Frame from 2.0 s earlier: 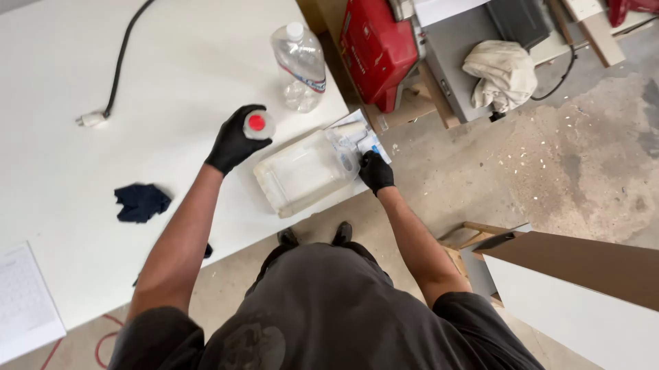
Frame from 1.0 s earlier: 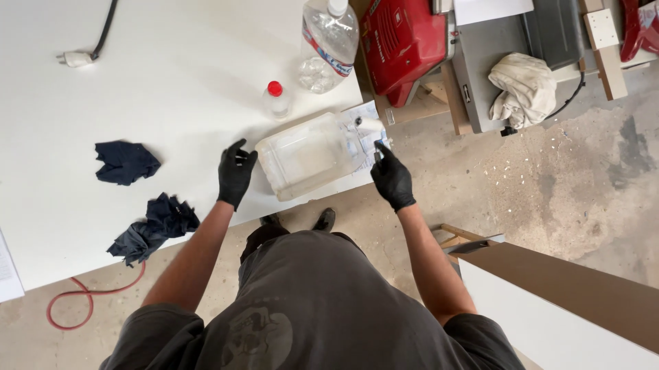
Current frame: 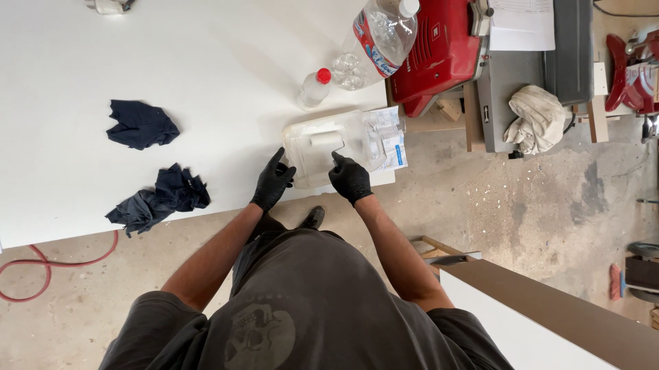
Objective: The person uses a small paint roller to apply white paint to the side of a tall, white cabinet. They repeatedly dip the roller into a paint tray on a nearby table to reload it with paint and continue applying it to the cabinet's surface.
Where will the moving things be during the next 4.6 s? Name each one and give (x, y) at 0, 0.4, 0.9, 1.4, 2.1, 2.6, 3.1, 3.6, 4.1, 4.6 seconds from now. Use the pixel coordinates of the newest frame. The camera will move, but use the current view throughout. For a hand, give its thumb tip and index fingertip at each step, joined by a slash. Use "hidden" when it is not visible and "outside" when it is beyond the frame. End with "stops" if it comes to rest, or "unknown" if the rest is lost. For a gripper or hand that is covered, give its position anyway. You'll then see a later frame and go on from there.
small white paint roller: (327, 141) (322, 146) (322, 149) (327, 142) (340, 139) (335, 155) (320, 143) (320, 159) (330, 143) (342, 152)
right hand: (336, 168)/(333, 153) (331, 172)/(327, 157) (333, 173)/(329, 158) (337, 168)/(333, 153) (348, 165)/(345, 152) (344, 175)/(341, 162) (329, 168)/(326, 153) (330, 180)/(326, 167) (341, 169)/(337, 155) (349, 175)/(347, 162)

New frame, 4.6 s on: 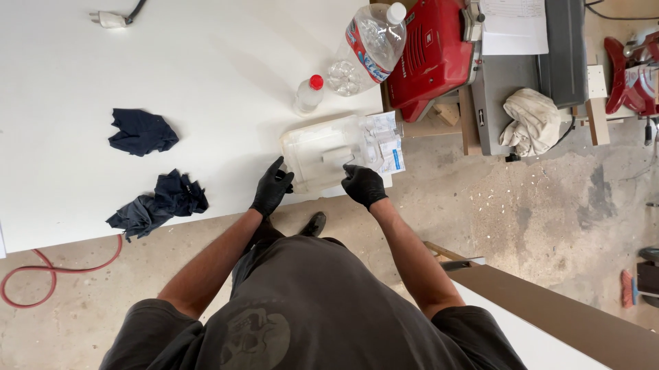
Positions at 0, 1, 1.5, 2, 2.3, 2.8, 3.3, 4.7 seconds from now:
small white paint roller: (339, 156) (316, 164) (337, 158) (478, 286) outside outside outside outside
left hand: (293, 172)/(282, 159) (291, 171)/(279, 158) (275, 168)/(272, 152) (369, 219)/(384, 208) (418, 299)/(425, 296) (457, 316)/(455, 318) (504, 299)/(500, 301) (515, 306)/(512, 308)
right hand: (346, 179)/(344, 166) (327, 184)/(321, 172) (344, 188)/(340, 183) (449, 311)/(452, 301) outside outside outside outside

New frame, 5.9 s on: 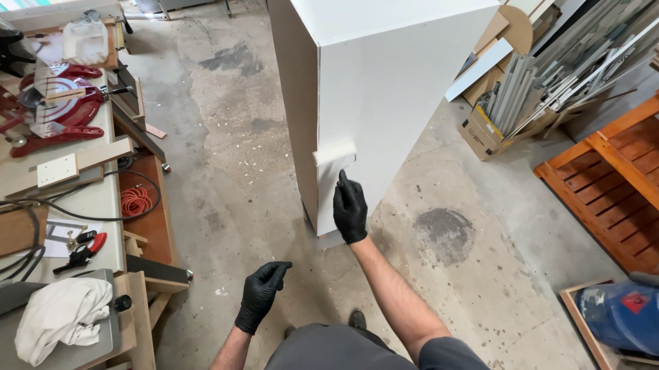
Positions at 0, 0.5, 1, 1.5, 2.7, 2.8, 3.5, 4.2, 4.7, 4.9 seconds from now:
small white paint roller: (336, 155) (336, 108) (337, 83) (340, 52) (360, 56) (360, 62) (356, 129) (349, 136) (370, 127) (369, 132)
left hand: (283, 268)/(290, 266) (282, 267)/(289, 263) (282, 267)/(289, 264) (283, 271)/(290, 268) (286, 272)/(290, 271) (287, 271)/(291, 271) (290, 272)/(294, 271) (294, 268)/(297, 268) (301, 266)/(308, 262) (303, 264)/(309, 259)
right hand: (339, 187)/(343, 173) (335, 155)/(343, 137) (337, 138)/(344, 117) (342, 118)/(351, 93) (362, 116)/(372, 97) (363, 119)/(372, 101) (355, 173)/(364, 158) (356, 176)/(362, 160) (380, 162)/(385, 148) (379, 167)/(383, 152)

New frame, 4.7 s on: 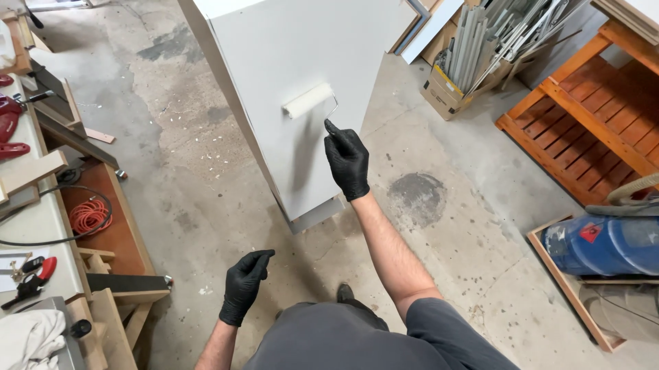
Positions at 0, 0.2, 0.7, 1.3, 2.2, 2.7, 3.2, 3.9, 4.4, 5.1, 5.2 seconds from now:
small white paint roller: (310, 102) (310, 107) (307, 98) (351, 85) (361, 82) (360, 75) (343, 89) (305, 75) (259, 59) (264, 53) (277, 48)
left hand: (265, 258)/(272, 253) (267, 255)/(273, 249) (274, 252)/(280, 247) (286, 243)/(291, 239) (294, 239)/(299, 234) (297, 237)/(303, 234) (292, 239)/(298, 233) (284, 240)/(291, 237) (263, 247)/(269, 242) (271, 240)/(278, 237) (271, 240)/(277, 236)
right hand: (328, 139)/(329, 123) (328, 144)/(328, 127) (326, 137)/(327, 120) (366, 121)/(367, 105) (374, 120)/(377, 103) (375, 114)/(378, 97) (362, 127)/(364, 110) (347, 113)/(339, 95) (324, 63)/(296, 64) (332, 46)/(300, 50) (341, 45)/(313, 48)

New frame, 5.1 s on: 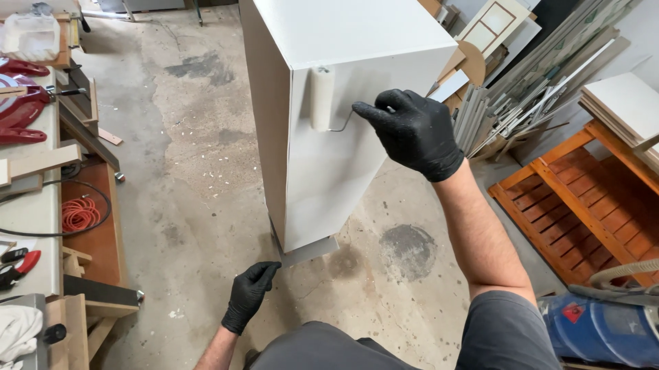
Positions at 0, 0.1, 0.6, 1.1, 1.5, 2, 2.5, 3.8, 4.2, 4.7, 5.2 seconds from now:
small white paint roller: (322, 101) (334, 99) (328, 101) (247, 247) outside outside outside (373, 75) (349, 49) (344, 50) (425, 50)
left hand: (273, 269)/(279, 267) (273, 268)/(279, 265) (274, 269)/(281, 267) (257, 316)/(257, 315) outside outside outside (274, 294)/(271, 301) (272, 274)/(270, 285) (271, 263)/(270, 273) (276, 260)/(274, 272)
right hand: (381, 105)/(355, 104) (389, 107)/(366, 105) (384, 112)/(361, 109) (286, 252)/(276, 248) outside outside outside (402, 113)/(403, 94) (387, 85)/(385, 67) (380, 89)/(377, 69) (452, 77)/(452, 63)

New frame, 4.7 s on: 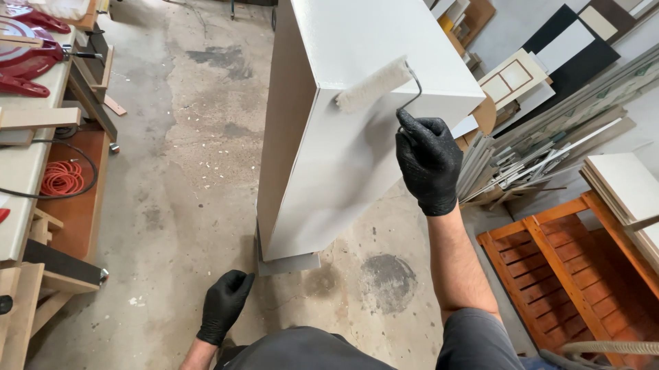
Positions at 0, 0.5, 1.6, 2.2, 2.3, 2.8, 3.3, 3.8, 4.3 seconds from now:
small white paint roller: (375, 86) (452, 101) (496, 111) (483, 94) (487, 95) (430, 175) (425, 159) (416, 161) (379, 163)
left hand: (251, 277)/(247, 287) (256, 274)/(252, 286) (286, 266)/(280, 277) (303, 264)/(297, 274) (303, 264)/(297, 273) (304, 262)/(298, 270) (309, 264)/(302, 273) (313, 262)/(304, 273) (310, 264)/(303, 267)
right hand: (402, 131)/(404, 112) (474, 133)/(477, 120) (518, 136)/(521, 126) (506, 119)/(507, 109) (510, 120)/(511, 110) (447, 193)/(449, 185) (445, 175)/(444, 168) (438, 177)/(436, 170) (406, 180)/(404, 173)

